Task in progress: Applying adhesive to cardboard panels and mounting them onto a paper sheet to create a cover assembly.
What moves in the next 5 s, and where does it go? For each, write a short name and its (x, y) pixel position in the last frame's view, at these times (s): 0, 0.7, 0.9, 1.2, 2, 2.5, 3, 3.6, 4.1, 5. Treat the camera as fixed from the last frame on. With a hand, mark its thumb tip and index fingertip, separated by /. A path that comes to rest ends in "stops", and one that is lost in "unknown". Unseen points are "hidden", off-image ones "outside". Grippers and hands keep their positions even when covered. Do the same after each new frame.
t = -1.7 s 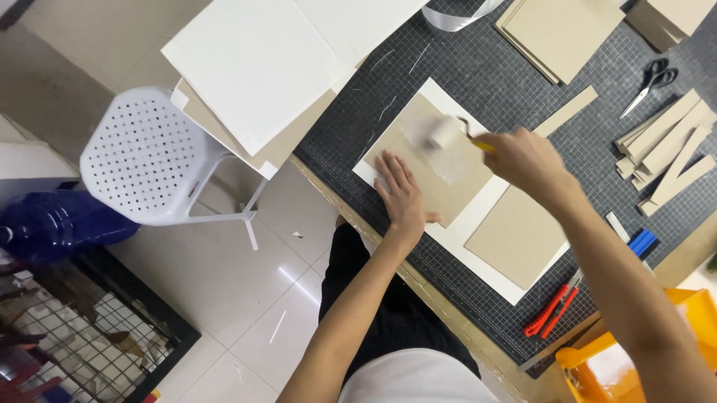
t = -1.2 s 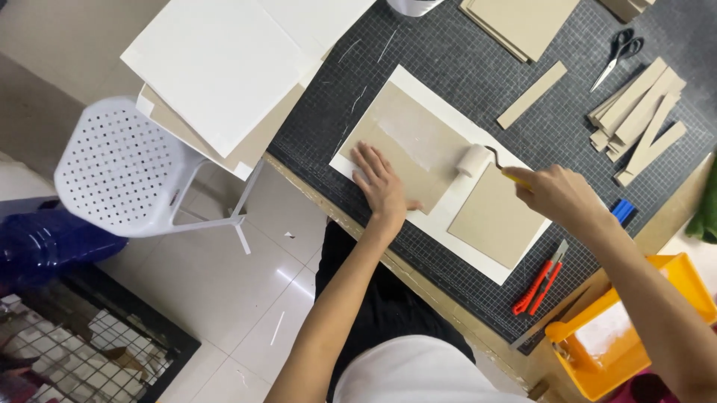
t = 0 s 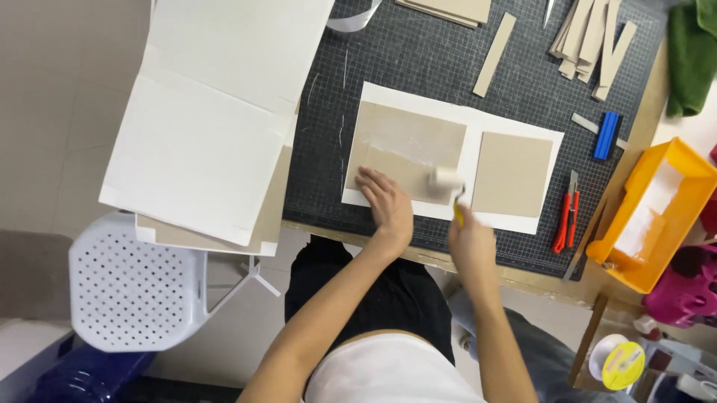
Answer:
small paint roller with yellow handle: (459, 195) (455, 201) (453, 217) (451, 161) (382, 184) (376, 120) (366, 189) (358, 203) (362, 197) (375, 122)
left hand: (397, 185)/(375, 173) (363, 210)/(368, 196) (361, 211)/(368, 196) (354, 219)/(364, 199) (352, 222)/(363, 196) (352, 218)/(365, 198) (323, 183)/(337, 170) (372, 122)/(378, 135) (377, 120)/(377, 138) (323, 104)/(349, 87)
right hand: (457, 223)/(457, 209) (450, 227)/(453, 211) (444, 249)/(448, 232) (439, 195)/(442, 174) (374, 212)/(379, 197) (368, 149)/(371, 133) (357, 217)/(364, 201) (348, 236)/(355, 214) (350, 232)/(360, 203) (365, 152)/(369, 133)

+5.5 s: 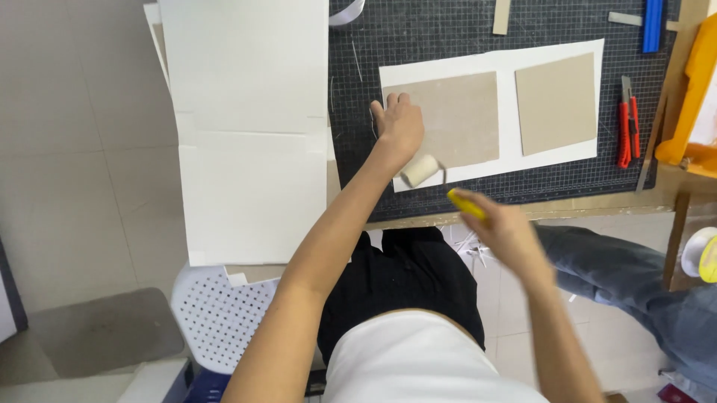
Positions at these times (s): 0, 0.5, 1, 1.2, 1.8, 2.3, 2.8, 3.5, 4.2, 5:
small paint roller with yellow handle: (445, 185) (516, 141) (461, 150) (471, 149) (492, 145) (440, 149) (435, 129) (497, 80) (531, 67) (509, 178)
left hand: (409, 121)/(414, 121) (413, 119)/(417, 123) (409, 125)/(414, 127) (406, 124)/(415, 132) (410, 123)/(420, 134) (411, 120)/(409, 115) (419, 189)/(424, 170) (424, 190)/(424, 176) (420, 193)/(423, 176) (417, 193)/(422, 175)
right hand: (459, 219)/(455, 196) (556, 154)/(535, 143) (507, 164)/(481, 154) (515, 163)/(495, 155) (537, 161)/(519, 149) (480, 159)/(463, 153) (473, 142)/(459, 135) (538, 89)/(523, 84) (563, 96)/(553, 77) (522, 205)/(516, 189)

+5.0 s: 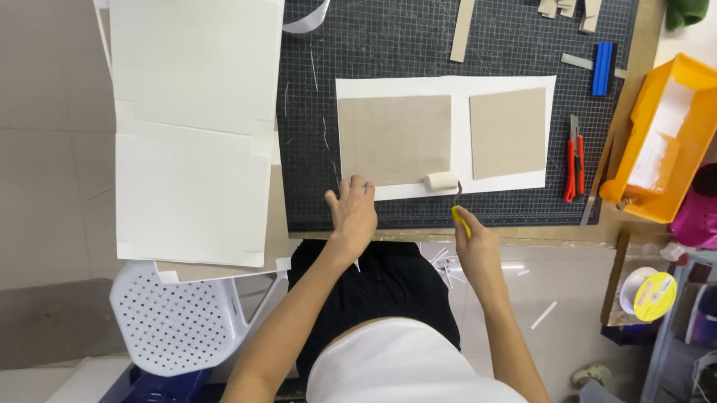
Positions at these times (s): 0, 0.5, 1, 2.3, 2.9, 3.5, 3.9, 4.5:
small paint roller with yellow handle: (456, 199) (441, 138) (412, 125) (658, 195) (647, 198) stops
narrow cardboard strip: (463, 29) (463, 29) (463, 29) (463, 29) (483, 12) (489, 24) (477, 118) (481, 135)
narrow cardboard strip: hidden hidden hidden hidden hidden outside (598, 42) (557, 121)
left hand: (362, 204)/(370, 188) (362, 205)/(369, 188) (364, 207)/(367, 188) (422, 193)/(413, 177) (477, 50)/(467, 30) (475, 52)/(469, 46) (474, 147)/(468, 134) (480, 165)/(472, 139)
right hand: (459, 226)/(455, 210) (435, 166)/(436, 148) (408, 155)/(407, 138) (669, 213)/(681, 205) (517, 148)/(553, 110) outside (585, 74)/(595, 51) (546, 139)/(563, 124)

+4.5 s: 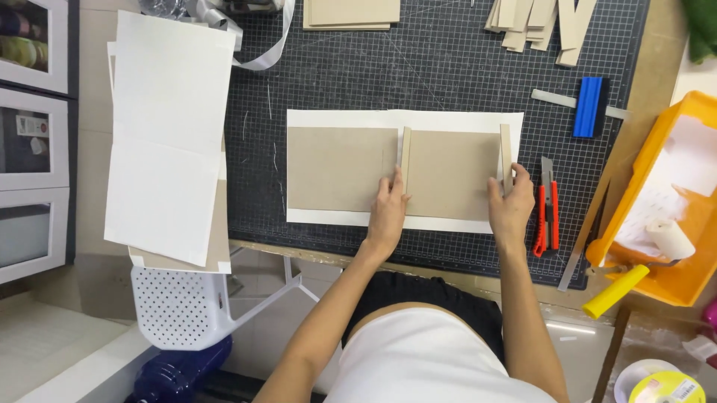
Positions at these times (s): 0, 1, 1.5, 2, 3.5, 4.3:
narrow cardboard strip: (506, 160) (513, 158) (519, 152) (517, 156) stops
left hand: (408, 199)/(400, 171) (407, 218)/(406, 189) (406, 216)/(403, 191) (403, 191)/(392, 162) (414, 221)/(415, 199) (416, 219)/(417, 202)
right hand: (493, 179)/(516, 165) (489, 186)/(511, 173) (498, 179)/(507, 173) (497, 182)/(507, 176) (504, 187)/(510, 179) (503, 183)/(513, 179)

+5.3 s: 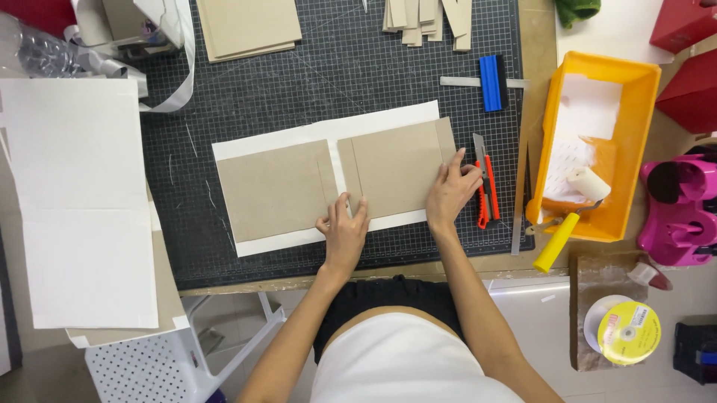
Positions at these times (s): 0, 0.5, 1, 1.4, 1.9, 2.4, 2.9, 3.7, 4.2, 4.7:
small paint roller with yellow handle: (578, 212) (578, 212) (578, 212) (578, 212) (578, 212) (578, 212) (578, 212) (578, 212) (578, 212) (610, 219)
left hand: (367, 221)/(364, 204) (367, 221)/(365, 203) (364, 220)/(364, 205) (364, 221)/(365, 207) (363, 222)/(366, 204) (365, 224)/(365, 207) (365, 224)/(365, 207) (447, 214)/(402, 179) (450, 208)/(398, 176) (452, 208)/(396, 177)
right hand: (445, 166)/(460, 149) (444, 167)/(454, 152) (446, 185)/(454, 170) (446, 189)/(454, 172) (445, 190)/(460, 167) (441, 190)/(454, 163) (444, 191)/(455, 162) (448, 192)/(457, 172) (541, 207)/(578, 191) (610, 251)/(614, 230)

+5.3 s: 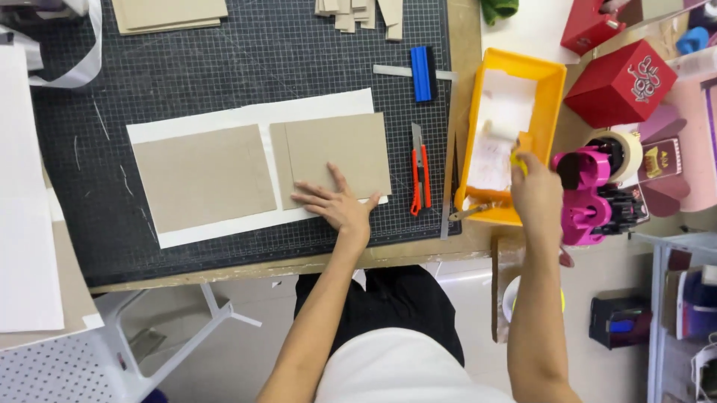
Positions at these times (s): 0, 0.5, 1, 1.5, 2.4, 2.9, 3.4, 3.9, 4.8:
small paint roller with yellow handle: (514, 150) (464, 106) (299, 140) (337, 127) (322, 121) (295, 124) (329, 142) (350, 151) (374, 141)
left hand: (382, 197)/(328, 164) (378, 193)/(314, 177) (377, 198)/(313, 180) (373, 197)/(315, 178) (371, 197)/(314, 180) (373, 197)/(316, 179) (372, 198)/(315, 188) (373, 199)/(316, 190) (357, 193)/(319, 190)
right hand: (515, 169)/(516, 159) (484, 142)/(477, 119) (322, 149)/(303, 146) (359, 134)/(339, 133) (347, 131)/(326, 126) (320, 132)/(300, 128) (354, 155)/(333, 151) (373, 164)/(354, 160) (377, 176)/(375, 153)

